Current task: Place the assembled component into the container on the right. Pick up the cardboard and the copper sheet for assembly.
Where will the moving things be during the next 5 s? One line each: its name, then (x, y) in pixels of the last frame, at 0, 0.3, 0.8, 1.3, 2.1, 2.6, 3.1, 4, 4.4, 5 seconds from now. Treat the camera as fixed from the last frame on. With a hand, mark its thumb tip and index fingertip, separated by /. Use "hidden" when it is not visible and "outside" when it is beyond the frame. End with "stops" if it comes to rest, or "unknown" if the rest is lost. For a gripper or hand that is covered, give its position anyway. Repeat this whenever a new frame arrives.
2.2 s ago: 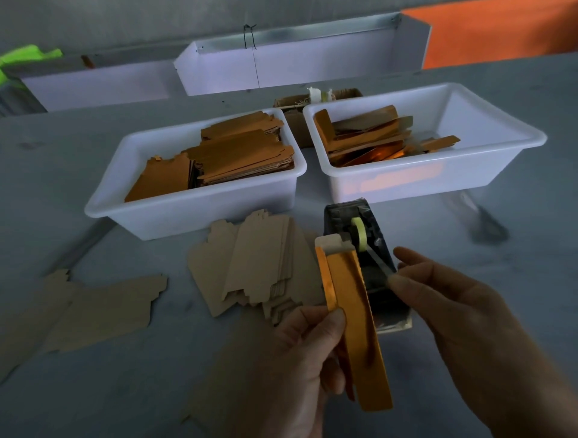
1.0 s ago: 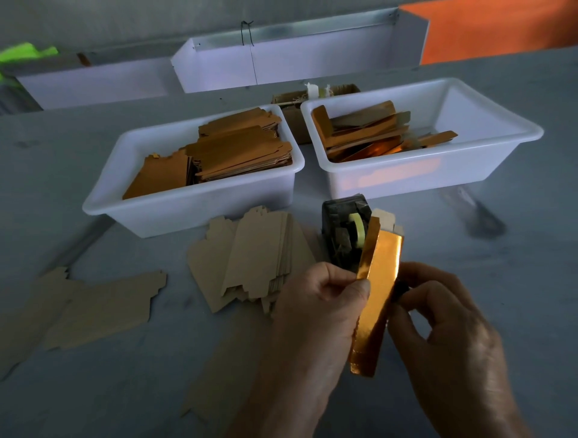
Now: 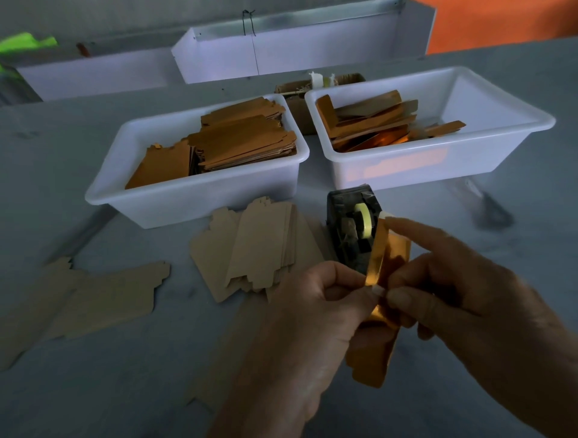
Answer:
copper foil cardboard sleeve: (381, 300) (380, 303) (385, 296) (369, 291) (368, 118) stops
copper foil cardboard sleeve: (259, 242) (259, 242) (259, 242) (259, 242) (261, 232) (272, 256) (305, 263) (309, 303) (307, 303) (339, 330)
left hand: (384, 285)/(386, 292) (376, 291)/(390, 295) (371, 282)/(387, 303) (363, 264)/(366, 283) (270, 281)/(275, 279) (310, 297)/(295, 307) (342, 325)/(336, 327) (321, 295)/(321, 279) (328, 288)/(339, 285) (346, 313)/(340, 303)
right hand: (382, 303)/(376, 219) (373, 299)/(378, 230) (370, 304)/(368, 236) (358, 300)/(357, 253) (373, 162)/(363, 155) (297, 278)/(303, 266) (315, 279)/(320, 294) (317, 318)/(337, 303) (321, 312)/(314, 304) (339, 320)/(324, 291)

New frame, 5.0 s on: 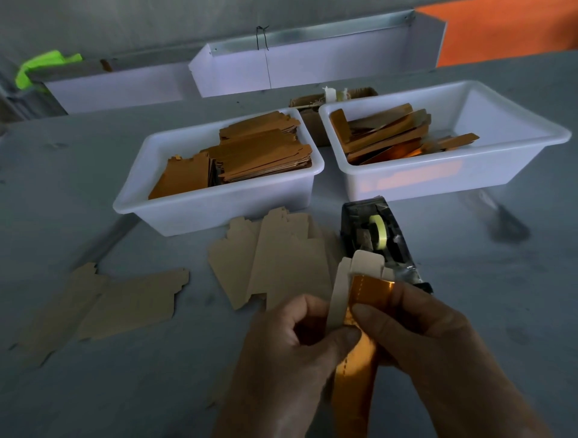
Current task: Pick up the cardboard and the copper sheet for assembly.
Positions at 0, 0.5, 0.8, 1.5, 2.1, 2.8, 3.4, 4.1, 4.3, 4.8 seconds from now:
copper foil cardboard sleeve: (359, 339) (367, 313) (365, 310) (355, 318) (395, 311) (394, 314) (410, 315) (398, 320) (397, 323) (400, 328)
left hand: (364, 322)/(357, 313) (341, 334)/(348, 312) (359, 347)/(362, 331) (355, 316)/(350, 312) (387, 300)/(384, 302) (386, 302)/(387, 305) (399, 293)/(396, 296) (401, 305)/(397, 305) (400, 307)/(396, 307) (405, 311)/(409, 313)
right hand: (359, 329)/(342, 300) (350, 313)/(342, 295) (358, 312)/(338, 311) (426, 262)/(419, 265) (394, 280)/(391, 289) (407, 303)/(413, 316) (399, 309)/(409, 316) (399, 326)/(399, 325) (387, 318)/(382, 263) (389, 318)/(399, 241)

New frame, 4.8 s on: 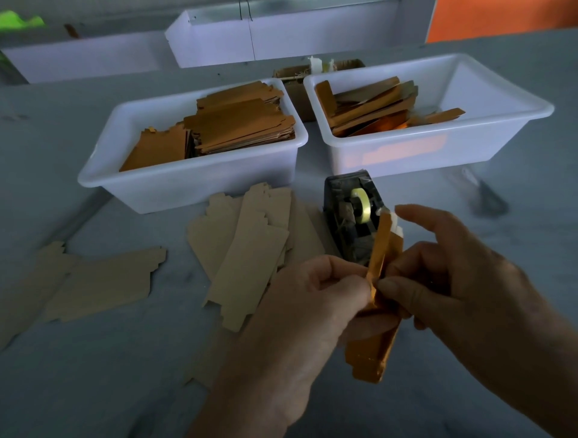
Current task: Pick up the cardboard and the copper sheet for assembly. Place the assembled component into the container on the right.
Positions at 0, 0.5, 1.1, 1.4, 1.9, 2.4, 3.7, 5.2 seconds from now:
copper foil cardboard sleeve: (379, 296) (383, 283) (363, 285) (382, 118) (369, 104) stops
copper foil cardboard sleeve: (247, 269) (247, 269) (247, 269) (252, 245) (275, 240) (329, 287) (342, 313) (338, 321)
left hand: (386, 280)/(389, 283) (366, 269)/(384, 280) (349, 254)/(357, 255) (283, 258)/(254, 226) (302, 285)/(302, 299) (335, 279)/(301, 250) (346, 290)/(363, 290) (349, 330)/(337, 320)
right hand: (369, 288)/(381, 208) (367, 287)/(370, 213) (353, 288)/(355, 266) (392, 117)/(393, 110) (330, 270)/(311, 254) (345, 292)/(337, 303) (369, 304)/(352, 284) (344, 256)/(353, 253)

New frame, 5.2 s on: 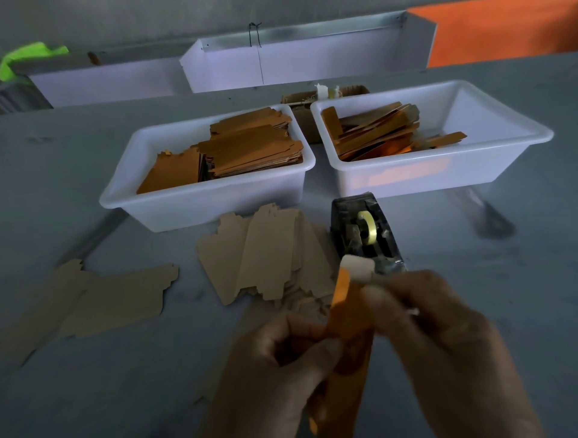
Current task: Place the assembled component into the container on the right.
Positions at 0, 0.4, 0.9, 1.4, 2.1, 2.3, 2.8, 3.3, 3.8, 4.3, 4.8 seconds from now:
copper foil cardboard sleeve: (347, 343) (356, 310) (377, 309) (373, 305) (395, 309) (397, 310) (386, 310) (387, 318) (390, 315) (392, 309) (397, 304)
left hand: (357, 353)/(345, 342) (350, 298)/(349, 307) (371, 298)/(373, 302) (366, 296)/(366, 300) (386, 291)/(382, 299) (388, 286)/(383, 291) (383, 302)/(378, 300) (385, 315)/(390, 307) (384, 301)/(390, 305) (376, 292)/(388, 300) (362, 287)/(372, 293)
right hand: (352, 281)/(360, 277) (402, 270)/(393, 265) (381, 274)/(381, 280) (407, 293)/(408, 301) (390, 306)/(401, 314) (389, 313)/(400, 326) (443, 336)/(412, 318) (406, 323)/(383, 228) (378, 311)/(368, 233) (368, 294)/(384, 240) (358, 284)/(383, 247)

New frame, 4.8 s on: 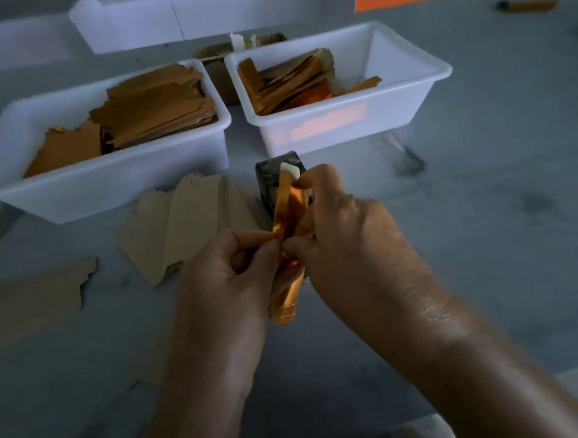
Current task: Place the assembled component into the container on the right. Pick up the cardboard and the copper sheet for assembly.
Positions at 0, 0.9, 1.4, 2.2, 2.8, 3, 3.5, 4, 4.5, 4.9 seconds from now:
copper foil cardboard sleeve: (288, 244) (284, 69) (287, 47) stops
copper foil cardboard sleeve: (194, 217) (194, 217) (188, 210) (216, 225) (224, 246) (226, 242) (222, 223) (249, 276) (258, 265) (268, 248)
left hand: (278, 238)/(286, 242) (199, 219)/(194, 212) (177, 228)/(185, 242) (259, 278)/(254, 267) (242, 253)/(229, 236) (235, 244)/(233, 240) (244, 219)/(258, 253) (252, 272)/(257, 248) (247, 250)/(251, 228) (278, 311)/(267, 291)
right hand: (279, 237)/(297, 196) (301, 69)/(299, 72) (288, 158)/(276, 151) (247, 235)/(257, 256) (249, 261)/(250, 266) (250, 253)/(251, 252) (232, 249)/(226, 216) (232, 248)/(231, 246) (252, 246)/(244, 242) (229, 267)/(247, 271)

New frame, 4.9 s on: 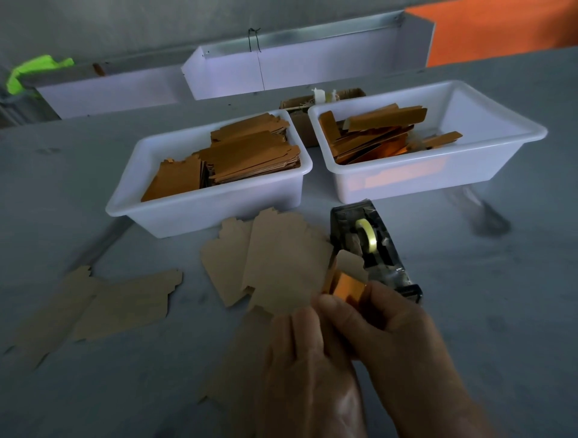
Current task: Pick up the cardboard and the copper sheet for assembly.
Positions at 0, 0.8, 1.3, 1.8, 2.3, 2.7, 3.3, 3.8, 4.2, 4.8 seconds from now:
copper foil cardboard sleeve: (343, 294) (345, 308) (355, 330) (388, 319) (386, 320) (386, 321) (395, 314) (352, 308) (373, 304) (399, 310)
left hand: (346, 359)/(335, 335) (341, 319)/(338, 303) (339, 309)/(347, 317) (371, 302)/(377, 308) (376, 311)/(379, 312) (377, 308)/(381, 314) (382, 292)/(385, 297) (344, 302)/(349, 296) (364, 298)/(367, 294) (390, 292)/(394, 300)
right hand: (314, 309)/(324, 314) (331, 299)/(331, 296) (397, 282)/(390, 281) (382, 287)/(381, 292) (395, 295)/(396, 309) (394, 308)/(400, 318) (397, 305)/(405, 314) (406, 305)/(411, 310) (398, 313)/(397, 316) (399, 315)/(408, 324)

